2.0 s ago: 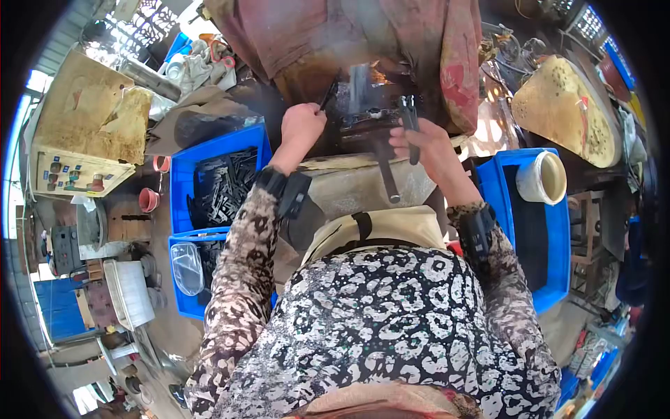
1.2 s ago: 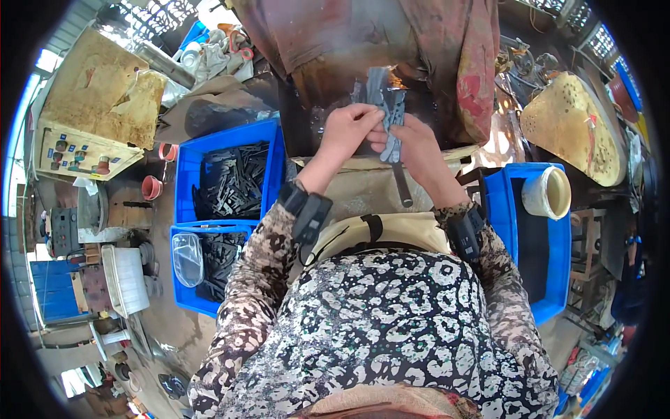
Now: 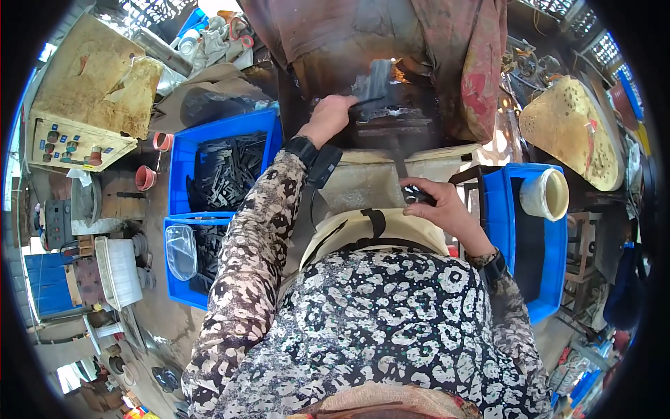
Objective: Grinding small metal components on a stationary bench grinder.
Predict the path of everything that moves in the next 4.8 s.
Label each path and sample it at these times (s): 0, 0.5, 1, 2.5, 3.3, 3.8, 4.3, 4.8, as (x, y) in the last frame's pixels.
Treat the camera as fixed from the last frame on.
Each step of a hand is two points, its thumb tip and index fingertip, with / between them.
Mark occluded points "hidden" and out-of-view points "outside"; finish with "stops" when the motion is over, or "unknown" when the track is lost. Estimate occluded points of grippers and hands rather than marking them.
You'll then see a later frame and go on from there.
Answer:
bundle of dark metal strips: (419, 196) (412, 204) (406, 206) (410, 22) (430, 113) (418, 118) (416, 113) (416, 112)
hinged metal clamp with lever handle: (394, 136) (393, 135) (393, 135) (382, 74) stops
dark metal strip: (365, 102) (376, 110) (377, 110) hidden hidden hidden hidden hidden
dark metal strip: hidden hidden hidden hidden (237, 167) (227, 121) (337, 96) (336, 100)
left hand: (342, 111)/(356, 101) (351, 113)/(372, 105) (353, 114)/(371, 108) (237, 173)/(237, 171) (246, 176)/(244, 179) (235, 136)/(233, 130) (331, 114)/(332, 101) (329, 115)/(329, 103)
right hand: (406, 210)/(405, 191) (404, 211)/(400, 195) (410, 211)/(402, 193) (402, 34)/(413, 30) (427, 118)/(419, 109) (415, 129)/(410, 121) stops

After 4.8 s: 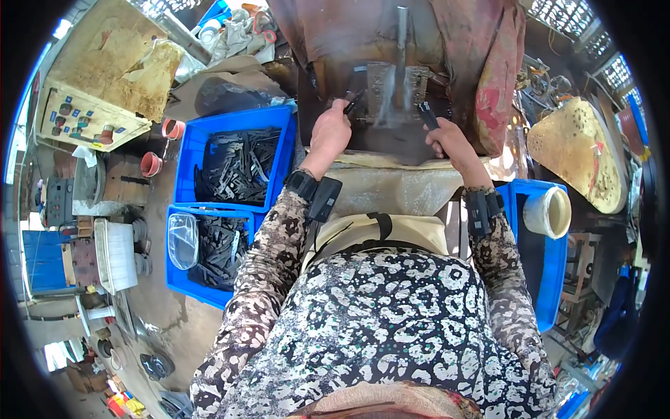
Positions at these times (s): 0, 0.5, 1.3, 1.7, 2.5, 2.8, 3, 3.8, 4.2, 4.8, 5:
bundle of dark metal strips: (430, 122) (433, 115) (423, 121) (437, 110) (403, 1) (409, 3) (408, 3) (402, 1) (433, 61) (420, 209) (432, 186)
hinged metal clamp with lever handle: (399, 82) (399, 82) (399, 82) (399, 82) (401, 73) (403, 74) (402, 74) (400, 75) (404, 100) (406, 143) (409, 146)
dark metal strip: (353, 103) (350, 101) (353, 103) (352, 105) (354, 105) (355, 105) (355, 106) (355, 103) (352, 76) (365, 107) (381, 110)
right hand: (429, 138)/(426, 130) (433, 131)/(429, 126) (426, 138)/(427, 121) (428, 121)/(431, 118) (398, 8)/outside (416, 11)/(409, 11) (412, 10)/(409, 8) (395, 8)/(403, 6) (421, 72)/(424, 68) (412, 211)/(414, 200) (420, 196)/(421, 188)

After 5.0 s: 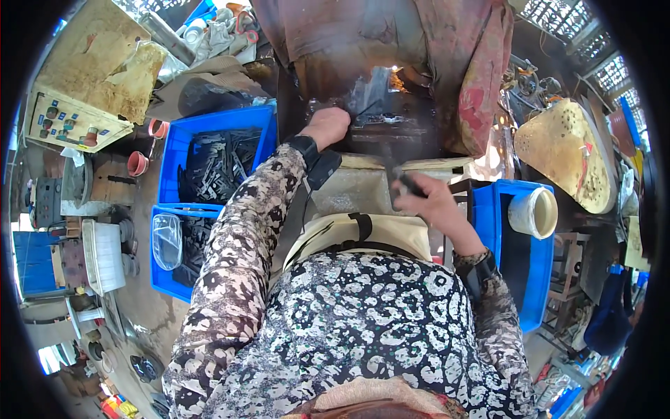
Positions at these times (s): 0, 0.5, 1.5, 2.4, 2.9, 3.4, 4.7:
bundle of dark metal strips: (412, 186) (394, 125) (406, 202) (395, 215) (404, 185) (401, 11) (433, 111)
hinged metal clamp with lever handle: (387, 142) (387, 142) (384, 142) (385, 142) (384, 122) (382, 81) (381, 81)
dark metal strip: (377, 118) (385, 100) hidden hidden hidden hidden hidden
dark metal strip: (363, 110) (363, 95) (363, 102) (376, 116) (364, 103) hidden hidden
left hand: (338, 126)/(337, 129) (374, 119)/(364, 125) (342, 112)/(355, 101) (346, 118)/(367, 113) (333, 109)/(349, 100) (330, 120)/(333, 108) (243, 165)/(245, 153)
right hand: (399, 197)/(401, 188) (396, 100)/(385, 105) (396, 213)/(393, 187) (397, 218)/(388, 200) (404, 188)/(397, 169) (382, 22)/(385, 18) (423, 116)/(426, 111)

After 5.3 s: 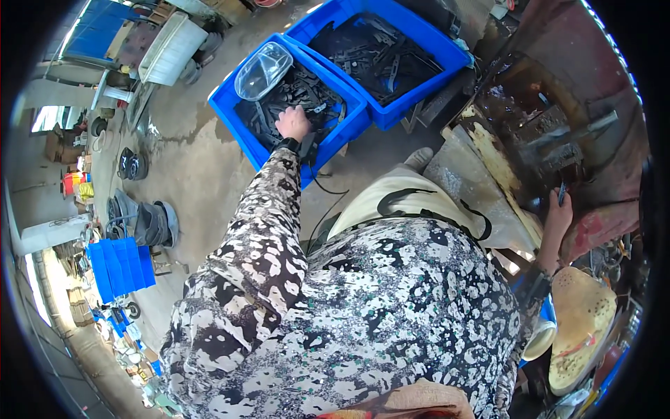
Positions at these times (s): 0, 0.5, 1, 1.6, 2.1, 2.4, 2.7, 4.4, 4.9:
bundle of dark metal strips: (562, 196) (559, 197) (554, 194) (562, 193) (557, 192) (559, 192) (558, 192) (609, 102) (609, 101)
dark metal strip: (292, 105) (286, 72) (534, 112) (531, 128) (533, 133) (531, 133) (532, 121) (520, 132) (519, 132)
left hand: (303, 120)/(300, 116) (292, 75)/(292, 75) (515, 112)/(536, 105) (513, 135)/(519, 138) (513, 138)/(520, 140) (512, 137)/(518, 140) (511, 125)/(516, 129) (506, 132)/(510, 133) (505, 131)/(509, 132)
right hand: (553, 191)/(557, 188) (548, 192)/(548, 191) (544, 198)/(543, 201) (552, 198)/(552, 205) (548, 194)/(549, 201) (548, 193)/(548, 200) (549, 193)/(550, 197) (603, 108)/(607, 113) (603, 106)/(606, 112)

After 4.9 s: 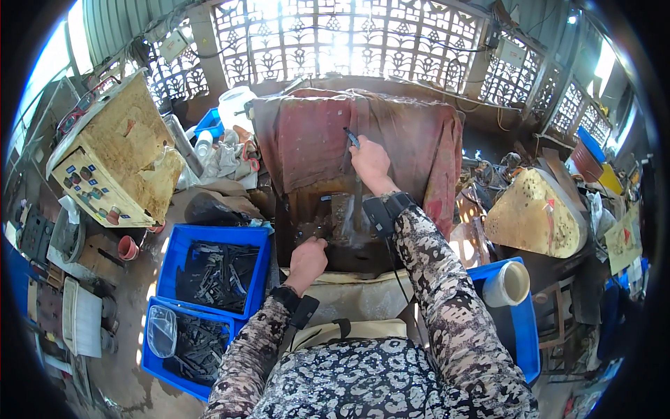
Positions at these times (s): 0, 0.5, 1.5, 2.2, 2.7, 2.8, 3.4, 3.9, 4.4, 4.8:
bundle of dark metal strips: (353, 139) (353, 139) (354, 139) (355, 139) (363, 141) (367, 146) (371, 314) (384, 247) (388, 237) (386, 233)
hinged metal clamp with lever handle: (357, 209) (357, 209) (357, 209) (357, 209) (356, 212) (360, 216) (362, 263) (370, 268) stops
dark metal strip: hidden hidden hidden hidden hidden hidden (355, 240) (350, 240) (360, 240) (371, 240)
dark metal strip: (329, 239) (329, 239) hidden (328, 238) (323, 232) (323, 230) (331, 232) (331, 229) (337, 217) (361, 233)
right hand: (352, 149)/(359, 147) (353, 148)/(360, 146) (353, 148)/(360, 146) (354, 147)/(360, 146) (356, 149)/(364, 147) (361, 160)/(369, 157) (378, 315)/(374, 305) (380, 260)/(375, 258) (384, 231)/(379, 229) (383, 227)/(379, 222)

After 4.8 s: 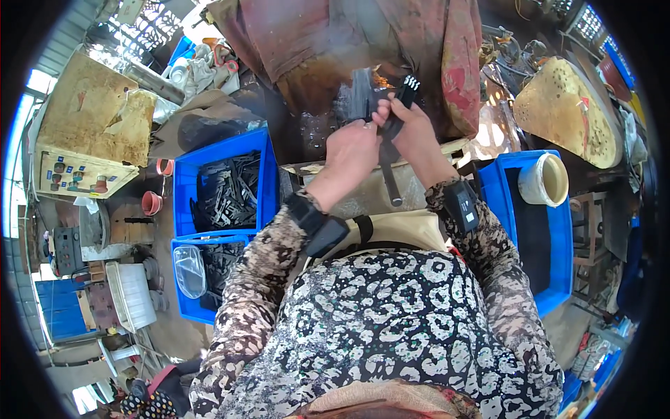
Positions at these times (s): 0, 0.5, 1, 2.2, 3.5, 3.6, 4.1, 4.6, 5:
bundle of dark metal strips: (401, 107) (434, 131) (445, 142) (475, 164) (463, 147) (457, 139) (539, 203) (527, 253) (556, 213)
hinged metal clamp with lever handle: (383, 155) (383, 155) (383, 155) (405, 124) (398, 91) stops
dark metal strip: (368, 109) (351, 105) (362, 118) hidden hidden hidden hidden hidden hidden
left hand: (371, 138)/(371, 128) (333, 115)/(344, 103) (341, 122)/(355, 115) (352, 82)/(354, 66) (463, 143)/(467, 147) (456, 132)/(460, 136) (434, 118)/(434, 104) (412, 126)/(417, 110) (415, 135)/(418, 114)
right hand: (395, 99)/(390, 95) (432, 132)/(422, 127) (442, 146)/(433, 141) (470, 159)/(465, 164) (458, 159)/(449, 155) (458, 158)/(451, 156) (542, 220)/(541, 217) (534, 252)/(534, 254) (557, 224)/(558, 233)

